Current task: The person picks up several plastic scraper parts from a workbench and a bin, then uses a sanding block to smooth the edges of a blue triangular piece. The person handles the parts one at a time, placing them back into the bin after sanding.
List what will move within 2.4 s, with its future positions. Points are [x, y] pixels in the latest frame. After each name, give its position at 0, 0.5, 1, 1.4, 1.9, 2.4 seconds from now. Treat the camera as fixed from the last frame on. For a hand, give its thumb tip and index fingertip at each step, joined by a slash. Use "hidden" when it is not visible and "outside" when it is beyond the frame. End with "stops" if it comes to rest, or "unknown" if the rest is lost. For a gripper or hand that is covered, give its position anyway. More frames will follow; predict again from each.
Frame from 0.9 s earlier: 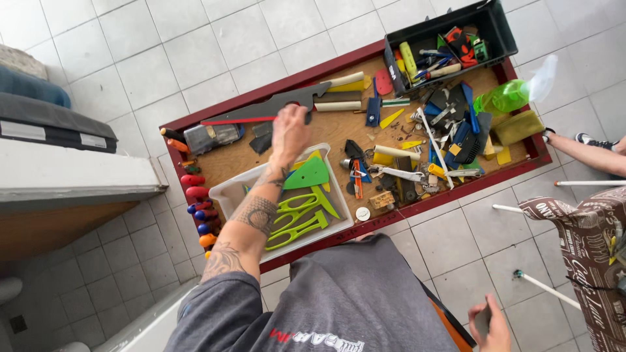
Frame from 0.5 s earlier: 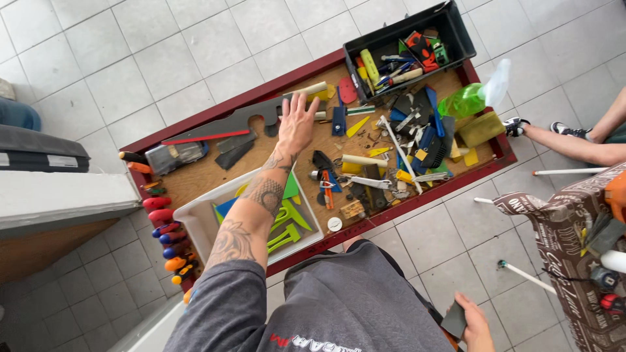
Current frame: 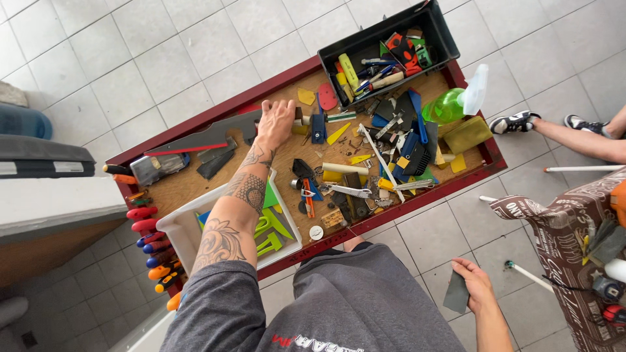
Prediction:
bunch of beige and yellow squeegees: [295, 119] [260, 113] [203, 243] [202, 244] [205, 230] [201, 232]
gray sandpaper piece: [457, 292] [446, 284] [420, 289] [411, 287] [406, 313] [400, 293]
left hand: [278, 120]/[290, 113] [271, 127]/[256, 101] [198, 249]/[192, 231] [205, 238]/[199, 229] [221, 229]/[209, 211] [235, 235]/[215, 212]
right hand: [452, 263]/[452, 261] [441, 254]/[442, 250] [410, 262]/[412, 258] [400, 259]/[404, 253] [399, 283]/[402, 278] [402, 272]/[404, 261]

